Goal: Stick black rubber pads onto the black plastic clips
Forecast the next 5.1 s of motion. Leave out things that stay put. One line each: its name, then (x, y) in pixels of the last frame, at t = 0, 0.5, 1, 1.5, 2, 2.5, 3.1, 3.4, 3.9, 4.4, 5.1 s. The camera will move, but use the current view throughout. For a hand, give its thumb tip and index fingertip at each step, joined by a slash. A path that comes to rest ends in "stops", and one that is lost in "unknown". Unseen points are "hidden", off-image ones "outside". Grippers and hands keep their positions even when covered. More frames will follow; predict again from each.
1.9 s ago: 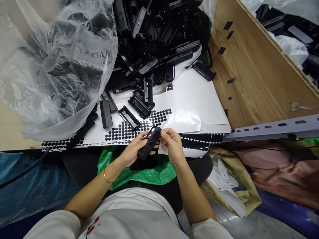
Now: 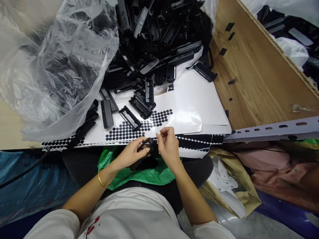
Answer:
black plastic clip: (130, 118) (126, 115) (133, 135) (141, 136) (142, 136) (140, 133) (148, 132) (149, 133) (148, 133) stops
left hand: (152, 150)/(151, 146) (132, 114)/(128, 117) (134, 127)/(133, 133) (141, 130)/(139, 132) (141, 130)/(141, 132) (139, 129)/(139, 129) (146, 135)/(147, 125) (147, 138)/(148, 126) (146, 138)/(147, 127) (146, 138)/(147, 127) (148, 144)/(147, 125)
right hand: (158, 133)/(159, 133) (144, 134)/(143, 132) (145, 132)/(144, 133) (145, 133)/(147, 137) (145, 134)/(147, 138) (168, 134)/(167, 136) (166, 138)/(166, 141) (153, 137)/(156, 141) (150, 137)/(152, 140) (149, 137)/(151, 140) (147, 137)/(149, 141)

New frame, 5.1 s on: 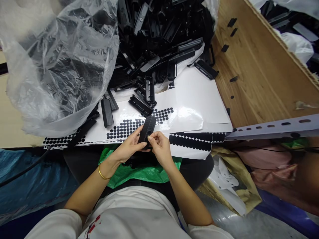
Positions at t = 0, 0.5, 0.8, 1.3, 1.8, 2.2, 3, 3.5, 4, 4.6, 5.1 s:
black plastic clip: (140, 106) (140, 106) (140, 106) (136, 119) (136, 131) (132, 130) (142, 136) (142, 136) (144, 137) (145, 134) (146, 136)
left hand: (149, 142)/(147, 123) (145, 149)/(146, 130) (139, 122)/(143, 119) (139, 117)/(137, 121) (136, 125)/(136, 124) (133, 124)/(133, 123) (144, 130)/(143, 129) (144, 131)/(143, 130) (145, 132)/(145, 131) (147, 135)/(147, 129) (149, 136)/(148, 131)
right hand: (148, 135)/(150, 139) (156, 134)/(161, 135) (158, 131)/(160, 133) (145, 134)/(144, 134) (144, 133)/(145, 132) (145, 134)/(144, 134) (146, 134)/(147, 137) (146, 135)/(147, 138) (148, 136)/(149, 139) (173, 139)/(173, 138) (170, 137)/(170, 136)

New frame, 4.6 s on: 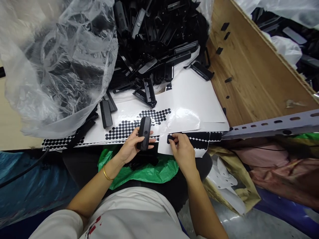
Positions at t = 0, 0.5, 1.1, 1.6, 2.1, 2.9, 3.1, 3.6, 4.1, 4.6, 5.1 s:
black plastic clip: (106, 114) (106, 114) (106, 114) (106, 114) (106, 114) (106, 114) (106, 114) (106, 114) (106, 114) (107, 113) (130, 123)
left hand: (145, 135)/(146, 129) (148, 136)/(147, 131) (149, 137)/(147, 133) (147, 135)/(150, 131) (147, 136)/(150, 129) (146, 136)/(150, 129) (145, 136)/(150, 130) (147, 143)/(148, 125) (144, 148)/(144, 125) (116, 120)/(106, 106) (133, 133)/(131, 121)
right hand: (172, 139)/(171, 138) (168, 137)/(169, 135) (168, 138)/(168, 141) (153, 137)/(156, 140) (148, 136)/(150, 140) (146, 136)/(150, 140) (146, 137)/(149, 141) (145, 137)/(147, 140) (148, 135)/(152, 134) (145, 133)/(144, 135) (143, 134)/(146, 138)

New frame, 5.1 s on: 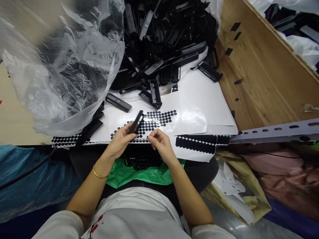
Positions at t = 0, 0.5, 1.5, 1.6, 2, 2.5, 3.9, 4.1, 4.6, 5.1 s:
black plastic clip: (136, 124) (148, 136) (147, 137) (147, 136) (151, 138) (153, 139) (146, 149) (146, 148) (146, 148) hidden
left hand: (138, 134)/(136, 122) (149, 137)/(150, 132) (149, 133)/(149, 134) (147, 131)/(148, 133) (149, 133)/(153, 131) (153, 137)/(155, 130) (155, 139)/(150, 135) (154, 139)/(150, 135) (151, 150)/(152, 145) (114, 102)/(121, 96)
right hand: (148, 136)/(151, 139) (156, 136)/(157, 139) (152, 136)/(154, 139) (161, 137)/(162, 139) (178, 140)/(178, 139) (163, 138)/(165, 142) (155, 132)/(155, 136) (155, 133)/(156, 136) (156, 135)/(160, 135) (146, 136)/(144, 137)

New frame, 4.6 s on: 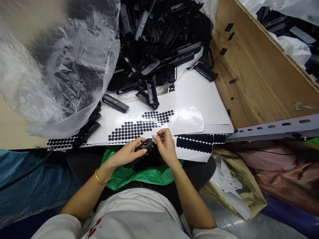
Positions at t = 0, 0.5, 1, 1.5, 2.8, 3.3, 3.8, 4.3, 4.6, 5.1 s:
black plastic clip: (116, 104) (117, 103) (138, 120) (145, 135) (152, 136) (150, 136) (149, 136) (148, 136) (148, 135) (146, 135)
left hand: (149, 150)/(150, 145) (111, 103)/(118, 97) (140, 124)/(134, 125) (146, 132)/(147, 133) (149, 137)/(152, 130) (149, 139)/(151, 128) (149, 138)/(149, 128) (149, 145)/(148, 128) (151, 146)/(149, 128) (150, 143)/(147, 129)
right hand: (154, 135)/(158, 135) (144, 136)/(142, 137) (145, 132)/(148, 135) (149, 132)/(150, 136) (174, 141)/(174, 145) (153, 140)/(156, 145) (151, 139)/(152, 143) (151, 139)/(152, 143) stops

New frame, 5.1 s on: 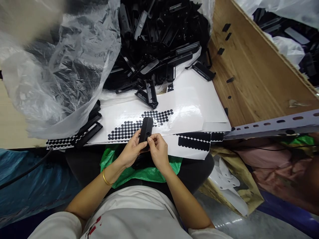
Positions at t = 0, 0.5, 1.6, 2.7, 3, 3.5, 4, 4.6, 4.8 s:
black plastic clip: (89, 135) (89, 135) (142, 139) (151, 135) (150, 135) (149, 134) (148, 135) stops
left hand: (149, 141)/(146, 127) (136, 149)/(137, 138) (142, 130)/(140, 134) (149, 136)/(150, 128) (149, 137)/(149, 127) (148, 136)/(149, 126) (149, 145)/(147, 128) stops
right hand: (149, 137)/(149, 140) (161, 131)/(161, 133) (146, 136)/(147, 141) (167, 142)/(168, 146) (153, 139)/(155, 143) (150, 138)/(152, 142) stops

